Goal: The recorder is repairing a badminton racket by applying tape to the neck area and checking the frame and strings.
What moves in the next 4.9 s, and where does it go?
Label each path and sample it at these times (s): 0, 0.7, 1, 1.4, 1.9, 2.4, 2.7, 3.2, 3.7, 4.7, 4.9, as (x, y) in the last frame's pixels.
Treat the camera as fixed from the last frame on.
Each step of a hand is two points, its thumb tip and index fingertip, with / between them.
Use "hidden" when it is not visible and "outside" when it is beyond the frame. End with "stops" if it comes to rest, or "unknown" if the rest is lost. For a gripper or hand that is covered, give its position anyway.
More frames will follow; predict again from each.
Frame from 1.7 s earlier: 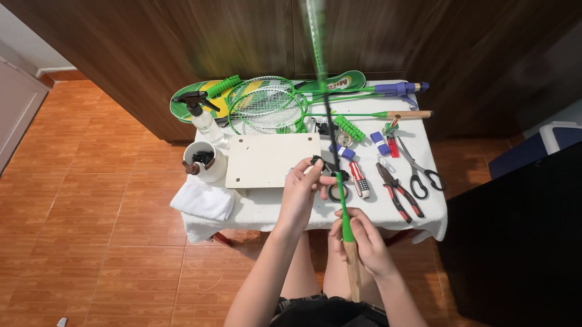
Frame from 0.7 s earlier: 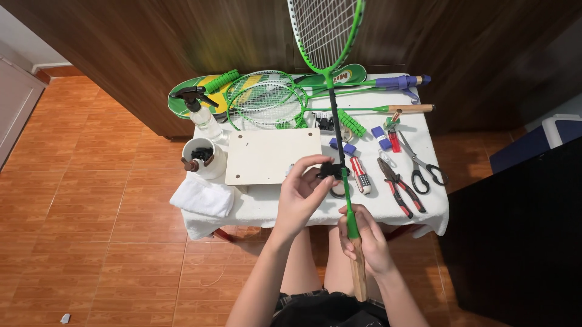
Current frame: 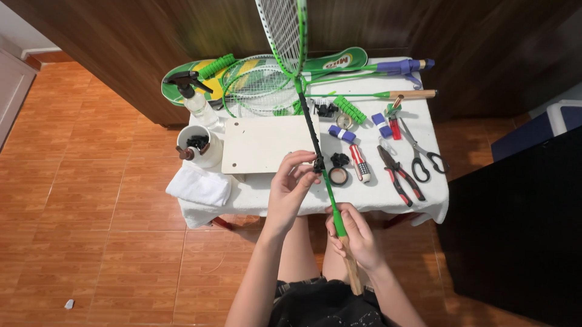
green and white badminton racket with taped shaft: (303, 102) (317, 97) (322, 95) (327, 90) (336, 87) (329, 89) (332, 90) (317, 103) (331, 93) (311, 106) (319, 107)
crumpled strip of black tape: (318, 164) (329, 160) (329, 159) (325, 154) (338, 153) (339, 156) (334, 152) (325, 153) (334, 156) (320, 156) (321, 155)
left hand: (314, 174)/(314, 158) (322, 169)/(313, 154) (325, 164)/(314, 152) (320, 160)/(319, 150) (328, 164)/(334, 142) (335, 163)/(338, 147) (334, 157)/(328, 156) (324, 151)/(324, 157) (321, 159)/(324, 154) (324, 157)/(329, 157) (322, 157)/(324, 160)
right hand: (345, 211)/(328, 213) (331, 224)/(336, 210) (350, 219)/(336, 212) (356, 209)/(334, 199) (355, 207)/(341, 190) (352, 212)/(341, 196) (346, 214)/(343, 196) (344, 212)/(328, 206) (350, 209)/(349, 190) (341, 211)/(337, 210) (347, 209)/(335, 212)

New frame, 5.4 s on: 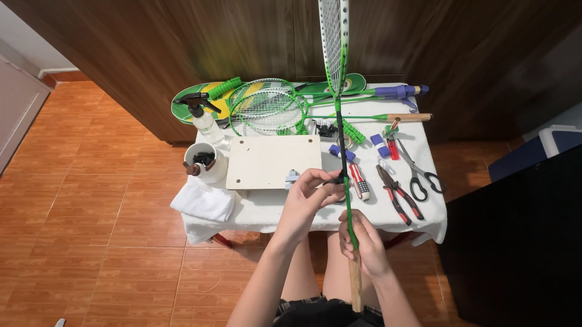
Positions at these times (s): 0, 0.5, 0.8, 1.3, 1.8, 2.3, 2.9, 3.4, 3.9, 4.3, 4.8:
green and white badminton racket with taped shaft: (339, 120) (335, 121) (335, 120) (326, 126) (326, 149) (330, 141) (337, 133) (329, 135) (330, 132) (332, 131) (348, 131)
crumpled strip of black tape: (337, 179) (334, 179) (335, 177) (331, 187) (333, 207) (338, 207) (341, 209) (341, 204) (339, 198) (332, 191) (353, 198)
left hand: (330, 184)/(330, 179) (330, 186)/(328, 180) (329, 187)/(329, 179) (325, 197)/(324, 189) (328, 217)/(326, 210) (336, 223)/(330, 211) (330, 221)/(330, 192) (336, 211)/(331, 204) (338, 196)/(334, 199) (336, 191)/(334, 194) (333, 200)/(342, 194)
right hand: (355, 217)/(342, 221) (353, 218)/(339, 223) (352, 217)/(338, 222) (349, 228)/(335, 234) (350, 246)/(336, 250) (344, 251)/(341, 239) (352, 242)/(346, 230) (352, 244)/(345, 228) (354, 236)/(341, 227) (346, 245)/(345, 226) (357, 235)/(353, 221)

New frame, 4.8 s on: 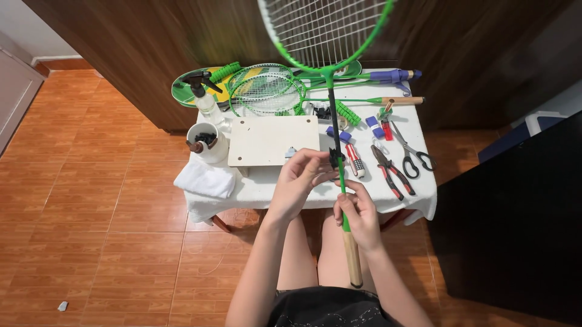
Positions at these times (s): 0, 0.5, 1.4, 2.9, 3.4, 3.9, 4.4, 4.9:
green and white badminton racket with taped shaft: (332, 98) (328, 107) (320, 115) (322, 123) (320, 135) (315, 121) (329, 107) (331, 116)
crumpled strip of black tape: (336, 158) (336, 159) (320, 158) (326, 177) (333, 189) (323, 162) (334, 154) (322, 169)
left hand: (317, 159)/(326, 155) (337, 171)/(334, 154) (319, 155)/(323, 156) (319, 190)/(322, 174) (328, 190)/(328, 180) (322, 164)/(318, 167) (329, 147)/(337, 154) (331, 188)/(336, 195)
right hand: (341, 196)/(337, 185) (341, 194)/(340, 183) (338, 202)/(324, 195) (338, 200)/(324, 195) (339, 204)/(325, 200) (337, 196)/(328, 187) (341, 191)/(324, 195) (336, 206)/(324, 200)

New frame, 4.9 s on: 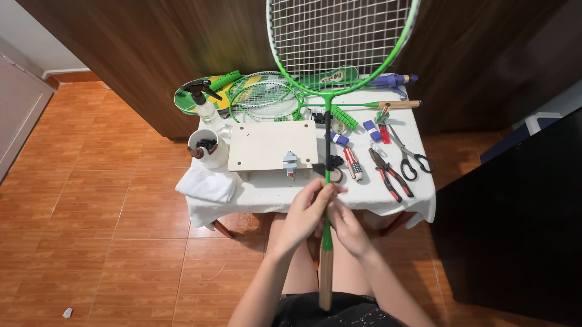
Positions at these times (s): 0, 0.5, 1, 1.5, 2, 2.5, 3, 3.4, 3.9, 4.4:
green and white badminton racket with taped shaft: (328, 118) (318, 120) (325, 124) (334, 118) (331, 115) (329, 109) (328, 100) (338, 83) (314, 96) (317, 97)
crumpled strip of black tape: (321, 169) (317, 165) (327, 168) (329, 162) (338, 171) (317, 176) (316, 164) (329, 135) (322, 147) (325, 147)
left hand: (329, 186)/(335, 194) (316, 187)/(321, 197) (319, 188)/(324, 184) (319, 174)/(325, 177) (318, 172)/(331, 181) (330, 183)/(330, 186) (325, 169)/(330, 179) (312, 144)/(318, 121) (318, 141)/(319, 134) (322, 145)/(321, 139)
right hand: (335, 206)/(323, 200) (332, 165)/(308, 146) (324, 175)/(321, 170) (332, 168)/(331, 167) (341, 183)/(336, 162) (352, 169)/(345, 157) (348, 185)/(329, 182) (337, 211)/(334, 210) (337, 214)/(338, 210) (336, 217)/(338, 213)

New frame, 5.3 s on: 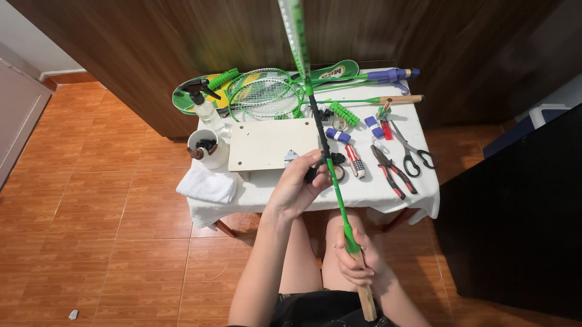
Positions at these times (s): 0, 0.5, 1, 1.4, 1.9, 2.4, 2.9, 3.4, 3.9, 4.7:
green and white badminton racket with taped shaft: (313, 103) (349, 104) (339, 97) (347, 100) (343, 103) (340, 107) (347, 110) (347, 111) (347, 115) (344, 119)
crumpled strip of black tape: (314, 171) (349, 175) (334, 156) (338, 160) (342, 161) (356, 157) (354, 157) (345, 160) (342, 161) (341, 162)
left hand: (316, 152)/(327, 158) (354, 200)/(381, 190) (327, 182)/(332, 172) (328, 185)/(333, 173) (327, 193)/(341, 191) (325, 194)/(337, 194) (329, 197)/(341, 197) (330, 197)/(342, 196) (329, 194)/(337, 195) (327, 189)/(331, 185)
right hand: (355, 229)/(340, 243) (369, 229)/(373, 252) (353, 195)/(342, 181) (335, 178)/(346, 157) (337, 171)/(345, 151) (370, 161)/(359, 151) (361, 160)/(350, 151) (343, 170)/(342, 154) (346, 163)/(337, 154) (350, 165)/(340, 157)

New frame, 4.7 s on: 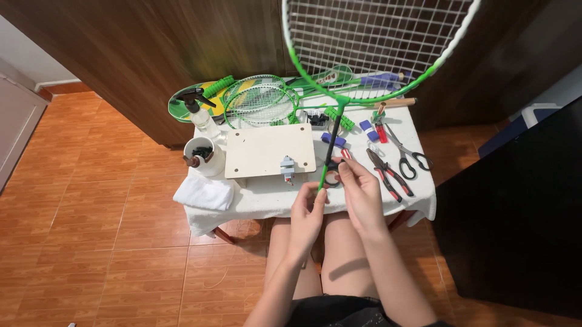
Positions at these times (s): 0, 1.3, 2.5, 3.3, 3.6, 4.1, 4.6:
green and white badminton racket with taped shaft: (337, 122) (335, 116) (329, 124) (323, 127) (321, 127) (329, 128) (334, 129)
left hand: (324, 191)/(327, 187) (329, 177)/(333, 176) (326, 178)/(335, 179) (321, 175)/(326, 177) (319, 175)/(329, 174) (326, 175)/(327, 176) (329, 176)/(328, 178)
right hand: (345, 167)/(335, 160) (350, 159)/(346, 154) (342, 168)/(344, 149) (338, 174)/(338, 155) (345, 170)/(345, 149) (339, 171)/(338, 158) (333, 174)/(330, 164)

